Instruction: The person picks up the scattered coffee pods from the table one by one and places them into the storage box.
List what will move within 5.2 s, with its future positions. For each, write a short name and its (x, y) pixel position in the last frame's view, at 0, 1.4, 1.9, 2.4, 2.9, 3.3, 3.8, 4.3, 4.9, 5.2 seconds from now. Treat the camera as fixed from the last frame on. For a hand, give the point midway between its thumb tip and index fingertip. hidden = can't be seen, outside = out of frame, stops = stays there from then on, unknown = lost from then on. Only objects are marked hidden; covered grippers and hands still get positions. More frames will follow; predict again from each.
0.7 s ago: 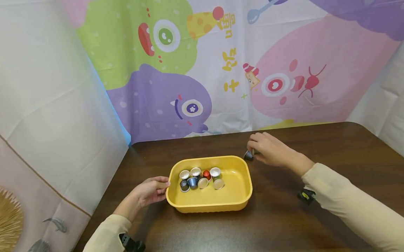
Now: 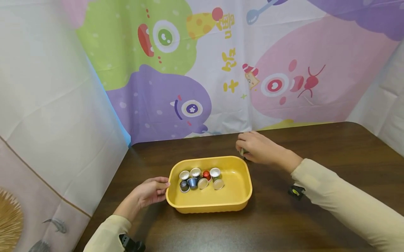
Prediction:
olive green coffee pod: (242, 151) (213, 159) (208, 169) (207, 177) (208, 183) stops
right hand: (237, 152) (211, 159) (206, 168) (206, 171) (206, 173) (211, 164) (221, 152) (233, 148) (242, 152) (242, 153)

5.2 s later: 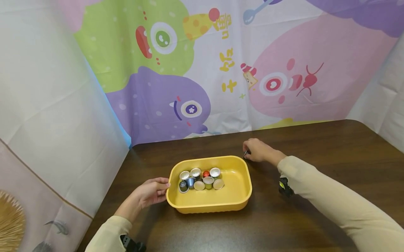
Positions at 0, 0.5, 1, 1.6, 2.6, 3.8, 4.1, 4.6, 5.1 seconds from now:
black coffee pod: (247, 154) (248, 154) (252, 154) (257, 154) (253, 156) (221, 163) (214, 166) (205, 169) (200, 175)
right hand: (241, 153) (241, 154) (245, 155) (249, 154) (247, 156) (215, 159) (209, 161) (201, 167) (197, 172)

